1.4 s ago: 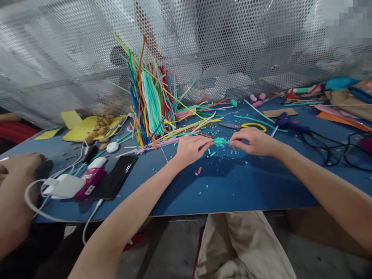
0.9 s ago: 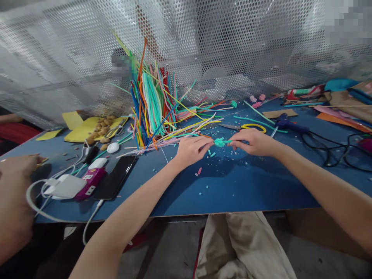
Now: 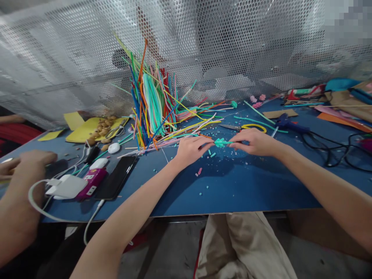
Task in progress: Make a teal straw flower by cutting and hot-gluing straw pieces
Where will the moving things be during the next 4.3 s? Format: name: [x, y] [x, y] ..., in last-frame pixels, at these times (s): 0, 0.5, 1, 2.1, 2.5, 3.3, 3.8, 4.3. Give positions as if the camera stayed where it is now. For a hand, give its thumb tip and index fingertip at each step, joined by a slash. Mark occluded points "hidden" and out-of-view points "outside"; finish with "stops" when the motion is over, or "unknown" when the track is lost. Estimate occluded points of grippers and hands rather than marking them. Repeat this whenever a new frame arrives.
teal straw flower: [220, 143] [221, 143] [225, 138] [233, 133] [233, 134] stops
left hand: [213, 145]/[213, 144] [213, 145]/[213, 143] [203, 132]/[200, 124] [170, 138]/[168, 139] [172, 146]/[170, 146] [169, 145]/[168, 146] [168, 146]/[167, 147] [169, 143]/[169, 143]
right hand: [232, 147]/[229, 149] [232, 148]/[229, 149] [235, 140]/[236, 144] [243, 133]/[246, 139] [242, 134]/[246, 140] [241, 136]/[245, 142] stops

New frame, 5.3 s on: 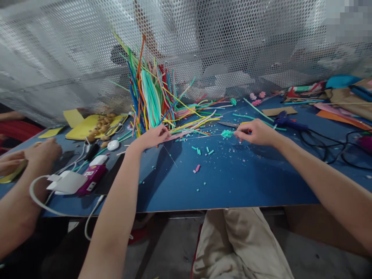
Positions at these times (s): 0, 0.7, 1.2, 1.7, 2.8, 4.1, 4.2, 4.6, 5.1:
teal straw flower: [227, 134] [229, 131] [235, 122] [233, 126] [214, 137] [206, 133] [206, 132] [207, 134] [210, 136]
dark blue hot glue gun: [287, 122] [287, 122] [287, 122] [287, 122] [287, 122] hidden hidden [311, 79] [247, 117]
left hand: [169, 135]/[168, 136] [175, 136]/[172, 136] [178, 134]/[177, 134] [177, 132]/[180, 126] [206, 141]/[208, 136] [198, 135]/[198, 135] [199, 135]/[199, 134] [199, 137]/[199, 135] [201, 140]/[203, 138]
right hand: [236, 135]/[240, 141] [238, 133]/[241, 138] [245, 121]/[246, 131] [243, 124]/[245, 132] [225, 139]/[221, 140] unknown

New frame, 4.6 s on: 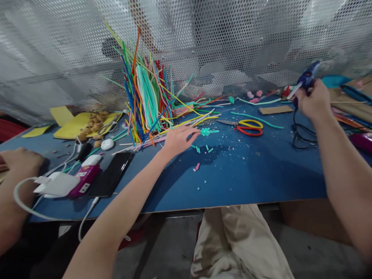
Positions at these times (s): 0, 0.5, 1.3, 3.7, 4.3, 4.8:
teal straw flower: [206, 132] [209, 134] [208, 132] [196, 122] [199, 124] [203, 127]
dark blue hot glue gun: [307, 78] [249, 114] [244, 131] hidden [274, 118] [274, 118]
left hand: [198, 135]/[198, 133] [200, 138]/[202, 136] [199, 136]/[201, 134] [188, 127]/[189, 126] [191, 129]/[193, 125] [195, 132]/[197, 128]
right hand: [294, 89]/[301, 86] [232, 124]/[240, 125] [243, 142]/[243, 139] unknown

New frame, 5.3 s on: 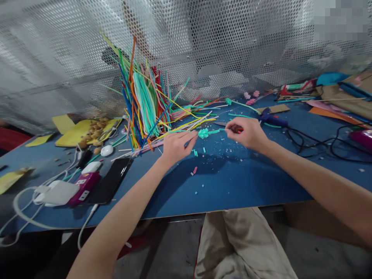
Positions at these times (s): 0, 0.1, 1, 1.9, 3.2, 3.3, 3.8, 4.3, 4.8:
teal straw flower: [204, 133] [203, 134] [209, 139] stops
short teal straw piece: [223, 130] [222, 128] [215, 137] hidden hidden hidden hidden hidden hidden
left hand: [195, 139]/[197, 135] [195, 138]/[197, 136] [198, 142]/[197, 146] stops
right hand: [228, 131]/[228, 133] [229, 130]/[228, 132] [222, 138]/[218, 140] [218, 142]/[215, 140] [220, 138]/[220, 141] [219, 138]/[219, 141] [219, 139]/[219, 140] [220, 139]/[218, 140] [220, 140]/[218, 137]

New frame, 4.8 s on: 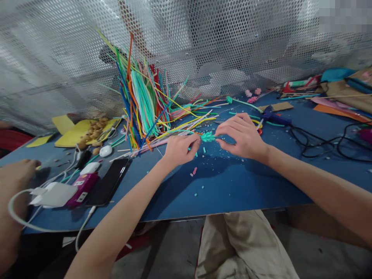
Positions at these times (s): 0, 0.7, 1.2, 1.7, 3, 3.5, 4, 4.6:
teal straw flower: [208, 137] [208, 137] [202, 133] [198, 130] [205, 145] [204, 149] [207, 152] [208, 152]
scissors with yellow and red handles: [237, 125] [237, 125] [237, 120] [237, 117] [227, 141] stops
left hand: [197, 142]/[196, 145] [203, 142]/[201, 138] [195, 138]/[195, 134] [192, 135]/[192, 133] [198, 145]/[201, 144] [197, 147]/[203, 144] [199, 150]/[205, 146] [201, 151]/[205, 150]

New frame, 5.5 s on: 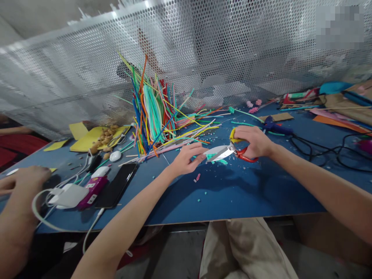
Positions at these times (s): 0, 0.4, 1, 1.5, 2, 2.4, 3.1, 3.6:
teal straw flower: [212, 158] [211, 158] [210, 153] [211, 144] stops
scissors with yellow and red handles: [231, 149] [231, 148] [232, 137] [241, 128] [243, 133] stops
left hand: [205, 157]/[209, 156] [204, 156]/[206, 158] [203, 153]/[206, 152] [203, 147]/[205, 143] [204, 148]/[207, 145] [203, 148]/[205, 144] [206, 149]/[206, 147] [208, 150]/[208, 148]
right hand: [238, 149]/[239, 146] [237, 148]/[238, 146] [232, 142]/[243, 142] [244, 134]/[252, 129] [227, 148]/[225, 143] [227, 145]/[225, 146] [225, 147]/[223, 142] [221, 147]/[220, 147]

